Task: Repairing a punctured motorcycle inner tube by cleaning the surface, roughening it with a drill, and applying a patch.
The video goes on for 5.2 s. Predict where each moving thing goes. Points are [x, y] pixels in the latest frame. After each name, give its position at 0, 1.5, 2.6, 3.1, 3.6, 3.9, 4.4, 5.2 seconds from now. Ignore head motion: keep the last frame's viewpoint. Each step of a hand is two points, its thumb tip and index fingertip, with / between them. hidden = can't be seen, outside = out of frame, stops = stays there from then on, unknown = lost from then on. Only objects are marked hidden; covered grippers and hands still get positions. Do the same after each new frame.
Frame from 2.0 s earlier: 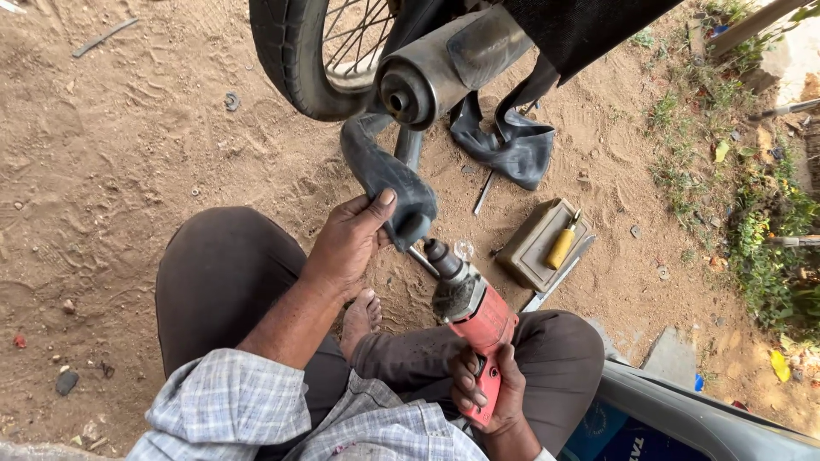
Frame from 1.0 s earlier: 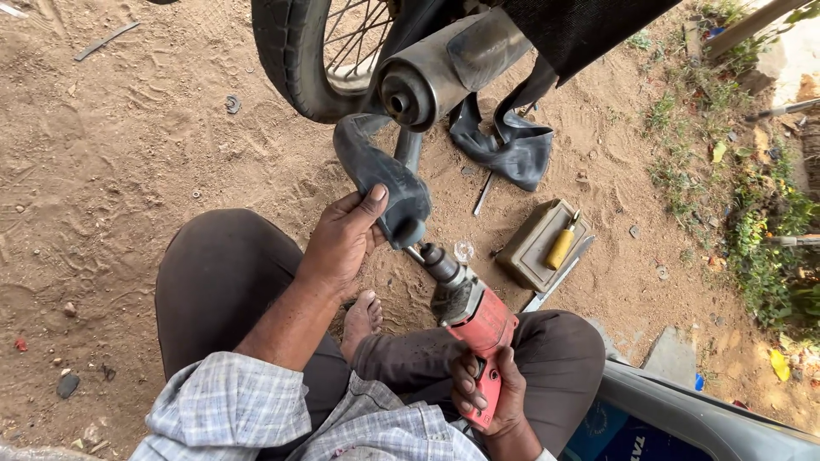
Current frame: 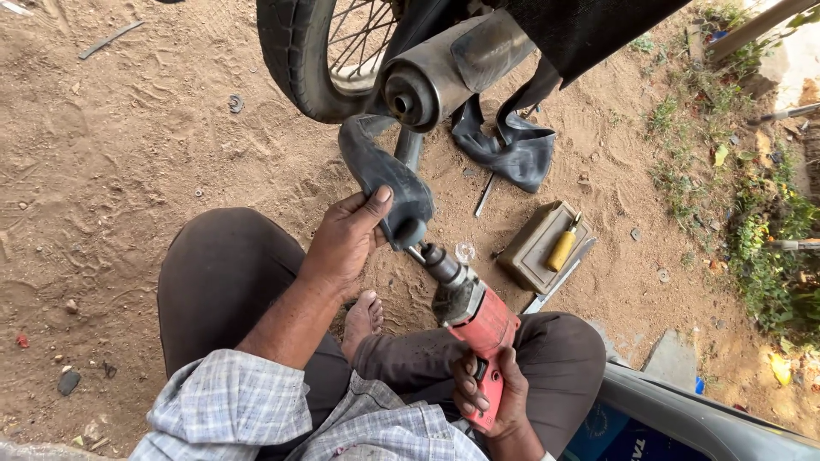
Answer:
red electric drill: [478, 318] [484, 316] [755, 396] outside outside outside stops
black motorcycle inner tube: [386, 175] [386, 176] [403, 160] [406, 173] [409, 183] [420, 185] [366, 204] [386, 194]
yellow-handled patch roller: [564, 246] [564, 246] [564, 246] [564, 246] [564, 246] [564, 246] [565, 237] [538, 199]
olive toolbox with hinged lid: [545, 248] [545, 248] [545, 248] [545, 248] [545, 248] [545, 248] [545, 248] [544, 232]
left hand: [382, 192]/[398, 200] [384, 192]/[400, 205] [371, 183]/[366, 205] unknown
right hand: [512, 347]/[472, 366] [525, 344]/[485, 366] outside/[723, 429] outside outside outside [535, 254]/[539, 242] [524, 224]/[530, 218]

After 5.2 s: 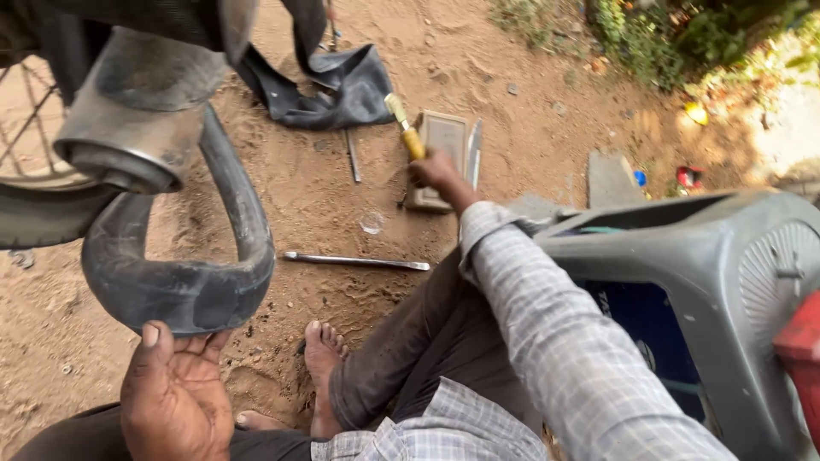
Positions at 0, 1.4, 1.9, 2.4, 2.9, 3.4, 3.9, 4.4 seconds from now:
black motorcycle inner tube: [179, 292] [186, 279] [188, 288] [184, 291] [196, 280] [198, 266] [182, 287] [167, 289]
yellow-handled patch roller: [409, 134] [498, 132] [481, 149] [481, 163] [483, 173] stops
olive toolbox with hinged lid: [437, 160] [458, 168] stops
small silver and red glue tube: hidden hidden hidden hidden hidden [415, 173] [289, 324] [272, 341]
left hand: [143, 327]/[176, 291] [161, 309]/[187, 281] [153, 318]/[174, 285] [153, 315]/[169, 283] [156, 317]/[188, 294] [220, 317]/[228, 284] [265, 334]/[248, 285] [257, 336]/[235, 289]
right hand: [411, 168]/[416, 155] [483, 156]/[501, 163] [468, 168]/[481, 178] [473, 180]/[490, 172] [426, 181]/[421, 171] [412, 174]/[412, 153] [296, 320]/[304, 297] [288, 331]/[292, 325]

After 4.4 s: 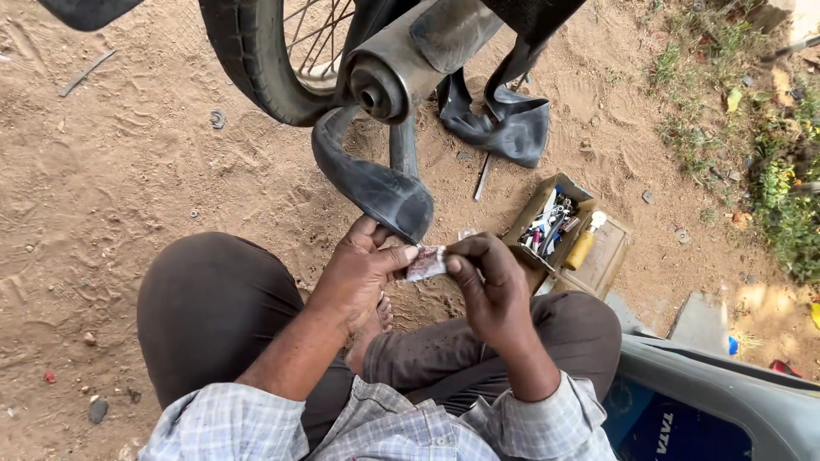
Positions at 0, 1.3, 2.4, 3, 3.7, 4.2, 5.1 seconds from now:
small silver and red glue tube: [427, 262] [435, 259] [425, 206] [426, 205] [440, 201] [426, 210] [472, 193]
left hand: [413, 253]/[411, 212] [410, 246]/[410, 222] [364, 207]/[388, 213] [361, 205]/[388, 212] [361, 204]/[387, 215] [363, 203]/[390, 214] [362, 205]/[383, 213]
right hand: [451, 259]/[454, 256] [450, 256]/[438, 263] [419, 207]/[424, 209] [419, 204]/[425, 206] [433, 199]/[440, 204] [417, 212]/[428, 219] [473, 193]/[471, 193]

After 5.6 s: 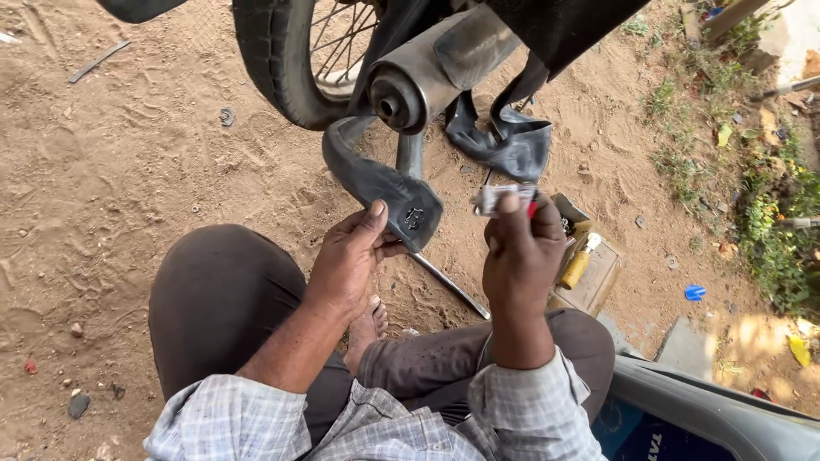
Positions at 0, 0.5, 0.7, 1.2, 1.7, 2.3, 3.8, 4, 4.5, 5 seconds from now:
small silver and red glue tube: [506, 200] [408, 262] [405, 261] [407, 265] [412, 265] [413, 263] hidden hidden hidden hidden
left hand: [379, 207]/[397, 217] [448, 271]/[418, 205] [436, 261]/[414, 208] [423, 270]/[403, 206] [420, 269]/[405, 208] [409, 269]/[406, 211] [378, 208]/[397, 205] stops
right hand: [510, 202]/[506, 204] [436, 265]/[418, 270] [427, 269]/[407, 274] [444, 282]/[433, 276] [442, 282]/[437, 268] [412, 274]/[428, 272] [430, 262]/[444, 223] [399, 266]/[414, 214] [406, 264]/[413, 216] [410, 261]/[412, 215]

